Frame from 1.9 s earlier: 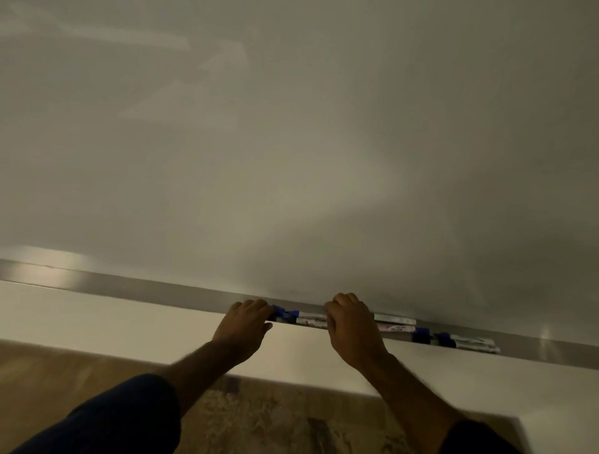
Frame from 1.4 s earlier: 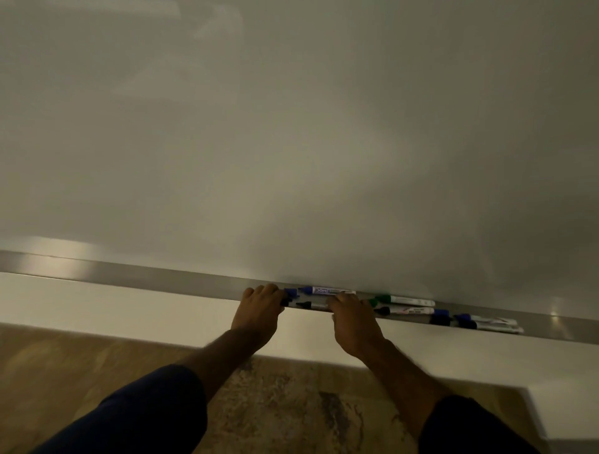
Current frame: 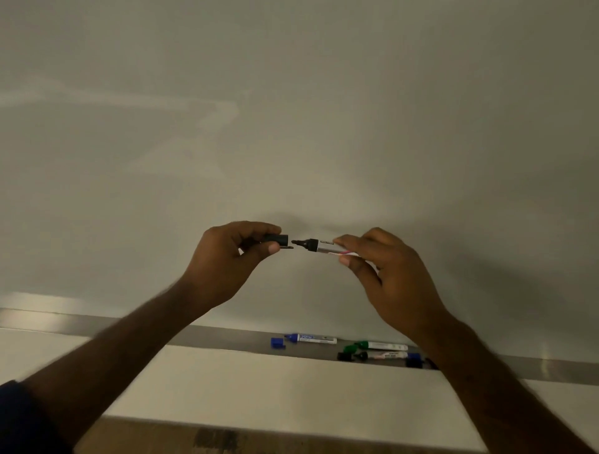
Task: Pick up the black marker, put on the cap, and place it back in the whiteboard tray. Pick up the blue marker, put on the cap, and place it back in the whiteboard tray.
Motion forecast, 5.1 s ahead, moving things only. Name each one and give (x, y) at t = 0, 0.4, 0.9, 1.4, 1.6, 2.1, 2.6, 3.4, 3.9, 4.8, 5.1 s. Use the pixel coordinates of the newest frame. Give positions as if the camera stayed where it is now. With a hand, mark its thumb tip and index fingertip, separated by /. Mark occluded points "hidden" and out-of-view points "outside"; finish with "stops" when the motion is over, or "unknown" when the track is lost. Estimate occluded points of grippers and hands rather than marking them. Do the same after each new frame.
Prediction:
black marker with white barrel: (332, 248) (332, 248) (324, 253) (318, 258) (316, 268) (302, 323) (290, 352) (299, 353) stops
black marker cap: (274, 241) (287, 246) (294, 252) (294, 256) (296, 268) (283, 320) (273, 350) stops
blue marker with white barrel: (312, 339) (312, 339) (312, 339) (312, 339) (312, 339) (312, 339) (312, 339) (306, 336) (310, 341) (323, 316) (335, 286)
blue marker cap: (278, 344) (278, 344) (278, 344) (278, 344) (278, 344) (278, 344) (278, 344) (276, 340) (278, 341) (274, 325) (272, 299)
left hand: (273, 245)/(279, 229) (284, 248)/(296, 237) (289, 249)/(298, 252) (288, 253)/(295, 261) (289, 265)/(295, 270) (280, 324)/(281, 318) (268, 342)/(274, 338) (272, 335)/(277, 329) (273, 336)/(274, 338) (273, 329)/(271, 323) (266, 297)/(270, 289)
right hand: (345, 253)/(336, 236) (340, 253)/(329, 235) (335, 255)/(326, 243) (329, 260)/(323, 249) (326, 270)/(319, 258) (307, 326)/(305, 325) (301, 350)/(296, 345) (313, 340)/(306, 335) (318, 343)/(317, 349) (333, 318)/(329, 315) (341, 290)/(340, 283)

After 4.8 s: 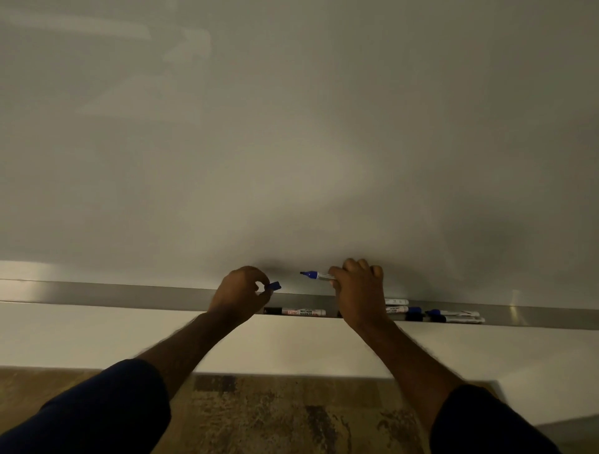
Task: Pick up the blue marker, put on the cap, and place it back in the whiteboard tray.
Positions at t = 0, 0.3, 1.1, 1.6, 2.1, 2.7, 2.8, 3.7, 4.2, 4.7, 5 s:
blue marker with white barrel: (327, 276) (345, 248) (389, 210) (385, 226) (380, 213) (320, 251) (310, 265) (292, 303) (294, 303) (320, 304) (320, 304)
blue marker cap: (272, 286) (271, 262) (292, 172) (314, 207) (321, 200) (294, 244) (287, 260) (275, 305) stops
left hand: (271, 291)/(269, 285) (264, 259)/(267, 250) (267, 145)/(287, 195) (289, 166)/(291, 220) (296, 162)/(293, 218) (283, 238)/(285, 244) (279, 253)/(281, 253) (268, 300)/(269, 299) (263, 298)/(264, 293) (309, 296)/(312, 293) (353, 318)/(348, 307)
right hand: (336, 278)/(331, 274) (351, 250)/(348, 242) (381, 210)/(359, 180) (371, 222)/(351, 191) (370, 209)/(354, 195) (326, 252)/(319, 245) (316, 265)/(311, 258) (304, 312)/(295, 298) (313, 308)/(301, 293) (385, 307)/(371, 295) (394, 314)/(377, 303)

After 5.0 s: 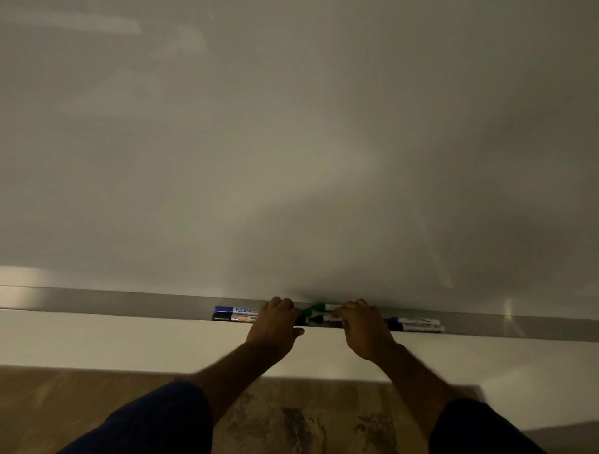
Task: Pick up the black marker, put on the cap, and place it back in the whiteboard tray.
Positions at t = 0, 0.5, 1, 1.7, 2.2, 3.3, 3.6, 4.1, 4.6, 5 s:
black marker with white barrel: (332, 319) (346, 323) (354, 282) (360, 207) (350, 209) (336, 283) (321, 309) (311, 320) (307, 320) (317, 322)
black marker cap: (300, 320) (302, 321) (304, 280) (287, 194) (307, 205) (312, 280) (301, 307) (292, 320) stops
left hand: (304, 326)/(301, 314) (301, 321)/(302, 316) (304, 284)/(309, 274) (283, 206)/(295, 185) (296, 208)/(311, 202) (301, 282)/(311, 271) (291, 306)/(300, 299) (275, 325)/(290, 314) (272, 327)/(288, 309) (302, 311)/(306, 304)
right hand: (348, 321)/(333, 309) (344, 322)/(343, 321) (354, 284)/(348, 282) (369, 213)/(351, 198) (363, 215)/(346, 200) (344, 282)/(334, 277) (330, 303)/(320, 302) (319, 319)/(311, 314) (313, 322)/(307, 315) (349, 312)/(342, 306)

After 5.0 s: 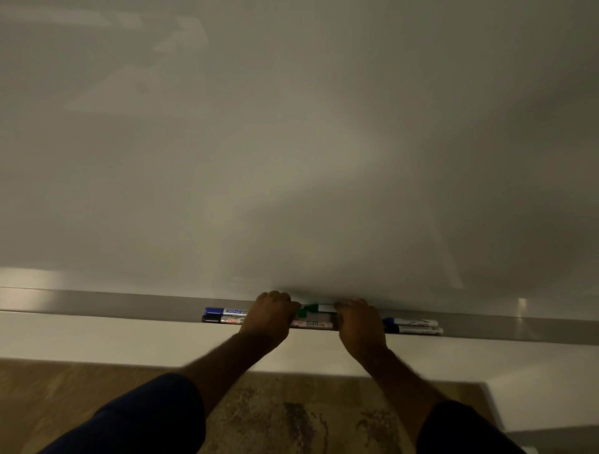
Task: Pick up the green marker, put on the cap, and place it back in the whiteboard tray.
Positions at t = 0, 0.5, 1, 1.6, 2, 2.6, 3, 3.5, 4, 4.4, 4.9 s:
green Camlin marker: (330, 308) (348, 315) (347, 288) (347, 206) (322, 189) (315, 180) (309, 177) (318, 194) (316, 271) (305, 306) (300, 317)
green marker cap: (301, 312) (301, 312) (296, 297) (258, 204) (236, 183) (235, 180) (254, 177) (278, 193) (291, 269) (286, 304) (279, 317)
left hand: (293, 313)/(297, 306) (299, 312)/(295, 313) (298, 297)/(296, 290) (257, 222)/(263, 194) (227, 196)/(241, 166) (228, 187)/(244, 159) (237, 178)/(256, 171) (263, 199)/(277, 189) (280, 269)/(291, 260) (273, 302)/(282, 293) (247, 321)/(263, 303)
right hand: (342, 315)/(335, 308) (357, 315)/(355, 319) (357, 292)/(357, 288) (371, 216)/(361, 201) (360, 198)/(341, 175) (354, 184)/(333, 164) (346, 182)/(323, 164) (345, 199)/(327, 186) (334, 271)/(323, 258) (320, 304)/(311, 295) (319, 318)/(308, 311)

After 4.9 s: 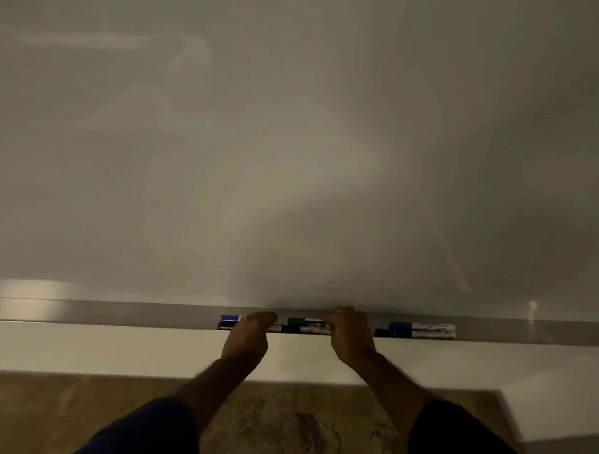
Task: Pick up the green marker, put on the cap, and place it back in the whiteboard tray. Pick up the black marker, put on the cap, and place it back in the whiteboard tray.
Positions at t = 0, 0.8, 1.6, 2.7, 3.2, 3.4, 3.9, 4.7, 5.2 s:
black DOMS marker: (429, 334) (429, 334) (428, 335) (492, 242) (566, 165) (572, 160) (559, 161) (487, 209) (415, 295)
black marker cap: (383, 333) (383, 333) (387, 333) (390, 222) (435, 164) (446, 157) (486, 159) (443, 204) (391, 293)
left hand: (262, 328)/(276, 310) (268, 328)/(280, 307) (384, 337)/(383, 324) (386, 225)/(391, 218) (421, 173)/(438, 154) (428, 167)/(451, 151) (456, 160)/(475, 155) (428, 202)/(438, 193) (380, 292)/(385, 285)
right hand: (332, 323)/(320, 317) (338, 325)/(325, 314) (435, 338)/(417, 326) (484, 244)/(471, 230) (550, 170)/(523, 154) (550, 166)/(524, 151) (545, 165)/(507, 155) (482, 209)/(460, 193) (415, 295)/(404, 288)

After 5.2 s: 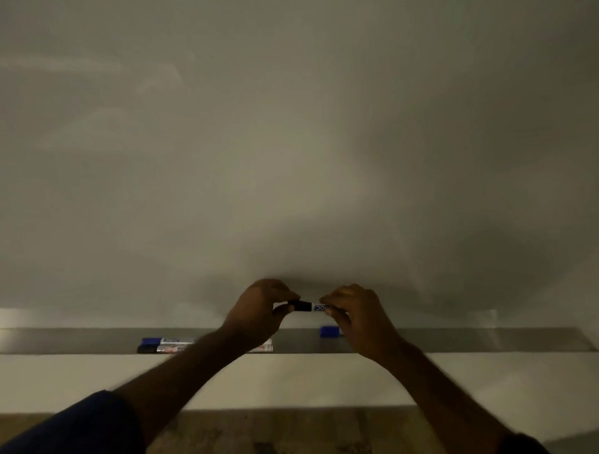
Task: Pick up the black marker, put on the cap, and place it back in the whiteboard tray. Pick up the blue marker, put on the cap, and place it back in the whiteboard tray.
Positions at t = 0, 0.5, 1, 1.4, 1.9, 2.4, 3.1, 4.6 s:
black DOMS marker: (322, 307) (309, 348) (303, 348) (313, 349) stops
black marker cap: (300, 306) (290, 348) (283, 349) stops
blue marker with white barrel: (356, 334) (356, 334) (356, 334) (355, 331) (364, 335) (380, 324) (395, 328) (303, 175)
blue marker cap: (329, 332) (329, 332) (329, 332) (329, 332) (329, 332) (329, 332) hidden (230, 176)
left hand: (292, 306)/(299, 299) (280, 341)/(287, 339) (285, 350)/(284, 344) (284, 351)/(283, 335) (288, 349)/(288, 330) (318, 332)/(316, 331) (328, 334)/(327, 335) (224, 200)/(222, 176)
right hand: (328, 307)/(319, 301) (316, 345)/(306, 339) (309, 346)/(300, 339) (339, 342)/(331, 335) (361, 343)/(353, 336) (378, 333)/(369, 321) (394, 333)/(382, 324) (321, 186)/(298, 167)

